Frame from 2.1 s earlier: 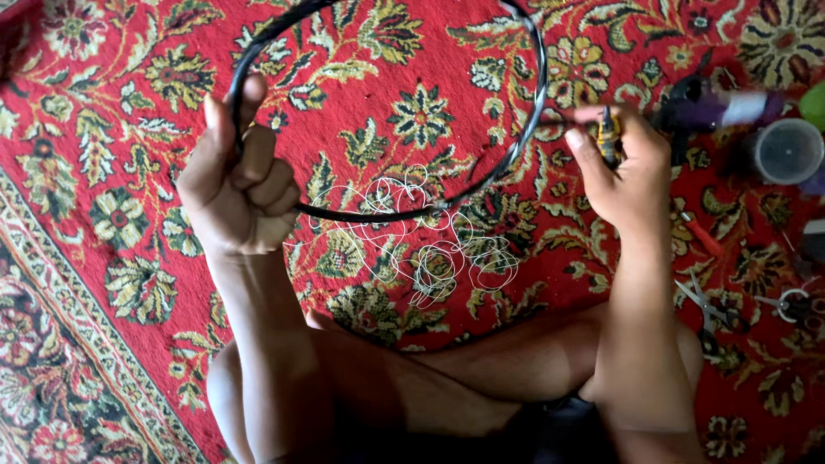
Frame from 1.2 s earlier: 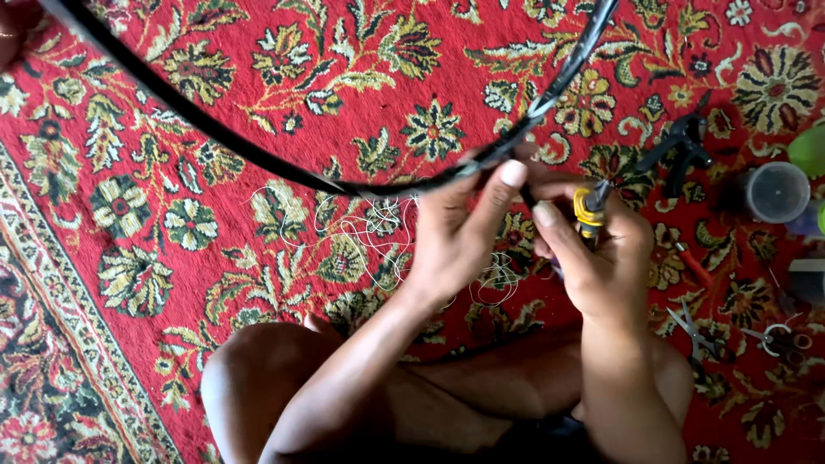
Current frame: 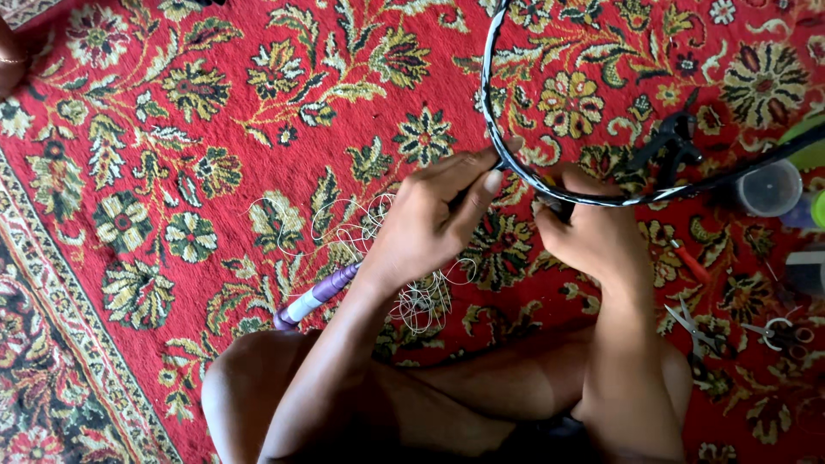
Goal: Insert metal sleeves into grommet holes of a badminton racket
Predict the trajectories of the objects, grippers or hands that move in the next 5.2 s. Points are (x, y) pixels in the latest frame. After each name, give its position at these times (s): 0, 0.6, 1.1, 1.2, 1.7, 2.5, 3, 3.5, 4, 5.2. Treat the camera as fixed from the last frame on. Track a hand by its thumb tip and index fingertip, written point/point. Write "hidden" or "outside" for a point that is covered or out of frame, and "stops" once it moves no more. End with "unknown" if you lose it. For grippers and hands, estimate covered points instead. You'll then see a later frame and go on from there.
black badminton racket with purple grip: (505, 161) (521, 199) (522, 210) (523, 212) (517, 214) (504, 221) (508, 231) (507, 238) (501, 234) (494, 245)
yellow and black cutting pliers: (552, 200) (583, 181) (559, 171) (559, 173) (546, 181) (537, 190) (534, 198) (526, 208) (549, 191) (555, 195)
left hand: (500, 181)/(508, 167) (523, 193)/(522, 224) (526, 216)/(530, 156) (528, 221)/(535, 161) (520, 226)/(529, 171) (504, 239)/(517, 174) (511, 247)/(526, 177) (513, 258)/(523, 185) (507, 251)/(517, 174) (489, 265)/(511, 205)
right hand: (543, 208)/(562, 210) (574, 196)/(573, 166) (556, 184)/(561, 147) (549, 190)/(559, 152) (541, 178)/(545, 185) (534, 198)/(534, 194) (519, 214)/(513, 217) (512, 239)/(508, 236) (542, 198)/(540, 198) (537, 220)/(528, 215)

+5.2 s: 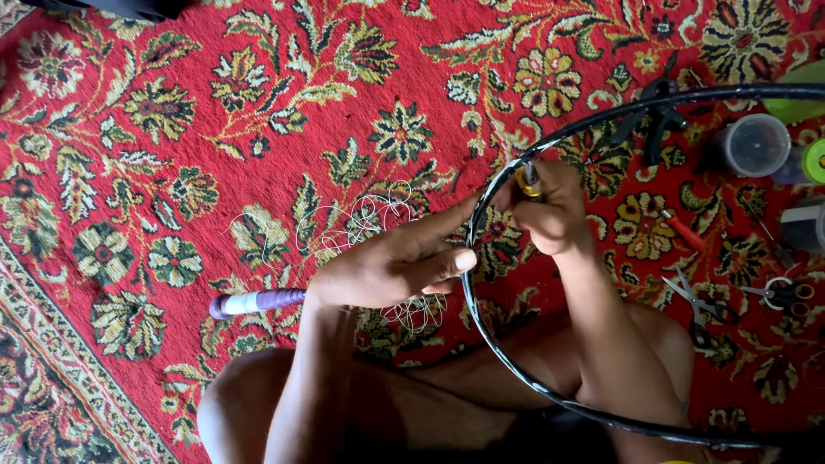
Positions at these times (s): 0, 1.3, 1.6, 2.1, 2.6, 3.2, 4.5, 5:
yellow and black cutting pliers: (530, 183) (520, 177) (516, 177) (520, 190) (528, 178) (524, 185) (525, 189) (520, 200)
left hand: (464, 267)/(482, 201) (473, 260)/(470, 189) (474, 256)/(471, 192) (468, 270)/(488, 195) (483, 262)/(486, 191) (476, 263)/(477, 184) (482, 268)/(482, 195) (481, 271)/(496, 198)
right hand: (515, 211)/(505, 207) (528, 173)/(521, 172) (519, 176)/(514, 184) (512, 227)/(489, 216) (519, 188)/(510, 198) (525, 182)/(531, 167) (527, 186)/(525, 181) (511, 240)/(502, 239)

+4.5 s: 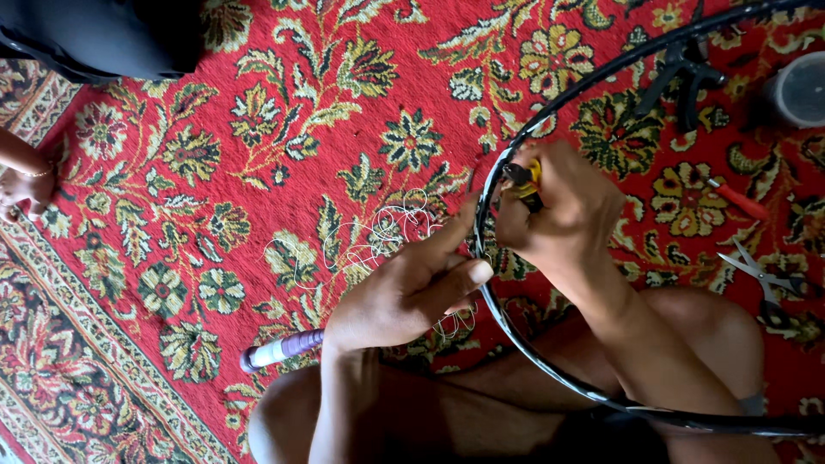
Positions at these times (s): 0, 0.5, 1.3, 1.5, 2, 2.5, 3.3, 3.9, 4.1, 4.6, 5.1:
black badminton racket with purple grip: (478, 251) (480, 258) (466, 252) (468, 252) (471, 253) (471, 260) (449, 235) (354, 185) (379, 180) (395, 184) (387, 186)
yellow and black cutting pliers: (526, 183) (522, 196) (515, 192) (515, 192) (512, 192) (516, 206) (534, 188) (734, 97) (767, 98) (805, 86) (784, 90)
left hand: (482, 275)/(478, 197) (479, 277)/(492, 199) (472, 273)/(477, 185) (475, 272)/(479, 181) (476, 274)/(474, 194) (470, 284)/(492, 206) (460, 260)/(443, 165) (376, 188)/(319, 125) (400, 199)/(350, 132) (415, 213)/(369, 141) (404, 208)/(357, 131)
right hand: (527, 180)/(525, 175) (519, 238)/(508, 238) (517, 198)/(525, 178) (513, 190)/(523, 174) (520, 196)/(522, 182) (503, 235)/(498, 240) (513, 213)/(511, 218) (702, 79)/(675, 53) (696, 97)/(720, 51) (726, 77)/(752, 47) (712, 75)/(733, 37)

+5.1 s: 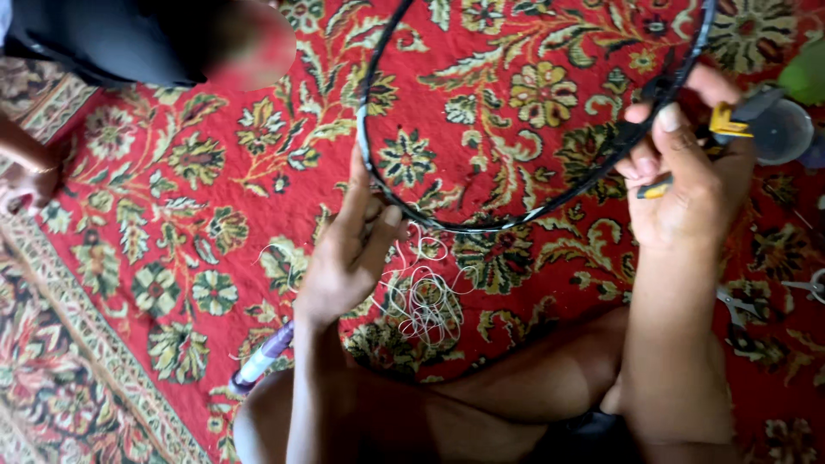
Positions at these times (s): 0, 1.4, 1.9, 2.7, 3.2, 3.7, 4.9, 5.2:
black badminton racket with purple grip: (383, 193) (367, 193) (377, 193) (387, 199) (383, 232) (369, 237) (328, 248) (372, 250)
yellow and black cutting pliers: (722, 129) hidden (563, 175) stops
short clear round container: (780, 131) (780, 131) (780, 131) (632, 172) (539, 238) stops
left hand: (397, 214)/(359, 144) (391, 217)/(389, 217) (403, 207)/(370, 150) (406, 201)/(380, 152) (395, 232)/(375, 186) (380, 235)/(362, 185) (348, 259)/(338, 207) (385, 263)/(371, 219)
right hand: (662, 113)/(679, 83) (648, 128)/(618, 120) (713, 153)/(729, 128) (667, 173)/(669, 168) (625, 177)/(632, 161) (619, 148)/(637, 113) (629, 242)/(653, 169) (625, 173)/(649, 158)

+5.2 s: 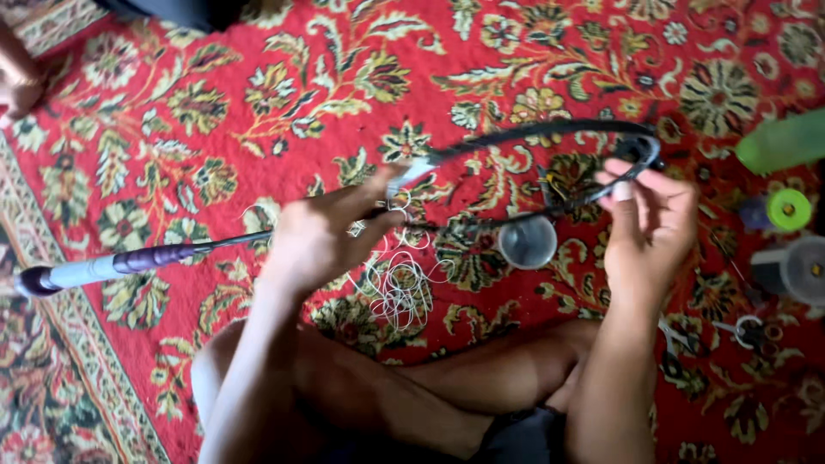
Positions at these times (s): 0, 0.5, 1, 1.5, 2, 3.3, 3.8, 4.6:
black badminton racket with purple grip: (387, 210) (375, 206) (364, 207) (370, 211) (409, 213) (359, 178) (349, 173) (342, 172)
short clear round container: (527, 241) (527, 241) (527, 241) (527, 241) (527, 241) (523, 235) (597, 231) (597, 231)
tall clear tub of black grommets: (792, 271) (792, 271) (792, 271) (792, 271) (792, 271) (792, 271) (792, 271) (542, 251)
clear round lid with yellow sticker: (808, 271) (808, 271) (808, 271) (808, 271) (808, 271) (808, 271) (808, 271) (539, 249)
left hand: (400, 221)/(398, 176) (388, 218)/(385, 158) (378, 223)/(353, 226) (382, 221)/(378, 174) (421, 228)/(413, 169) (386, 186)/(372, 151) (372, 174)/(359, 149) (369, 179)/(353, 150)
right hand: (621, 186)/(644, 174) (657, 208)/(673, 181) (656, 219)/(665, 198) (652, 192)/(656, 184) (652, 178)/(664, 163) (489, 256)/(517, 207) (757, 250)/(755, 239) (564, 264)/(558, 269)

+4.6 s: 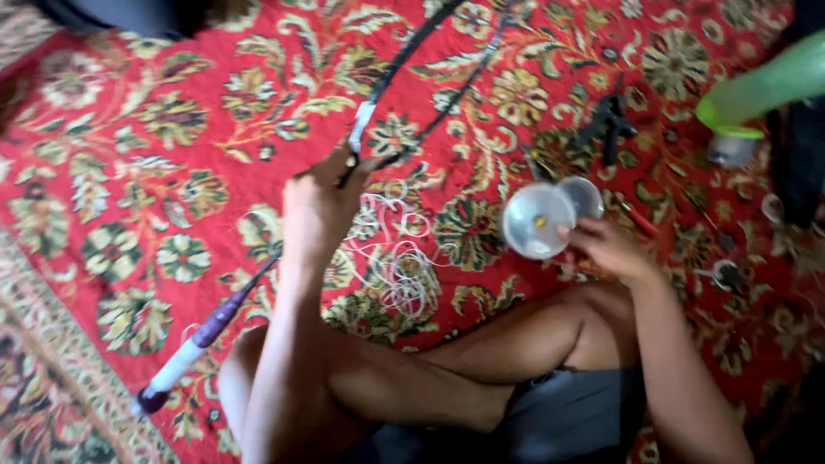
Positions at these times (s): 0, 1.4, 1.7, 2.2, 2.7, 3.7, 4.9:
black badminton racket with purple grip: (351, 165) (391, 181) (392, 175) (377, 170) (375, 166) (381, 163) (438, 172)
tall clear tub of black grommets: (540, 223) (505, 206) stops
clear round lid with yellow sticker: (539, 220) (541, 213) (541, 213) (510, 203) (510, 200) (554, 224) hidden
left hand: (377, 169)/(359, 141) (405, 186)/(378, 140) (396, 159)/(382, 125) (390, 151)/(359, 107) (388, 153)/(360, 107) (398, 151)/(365, 107) (444, 174)/(458, 144)
right hand: (562, 232)/(557, 238) (484, 180)/(491, 179) (526, 156)/(522, 158) (480, 167)/(498, 175) (481, 163)/(510, 176) (523, 174)/(544, 198) (452, 182)/(457, 180)

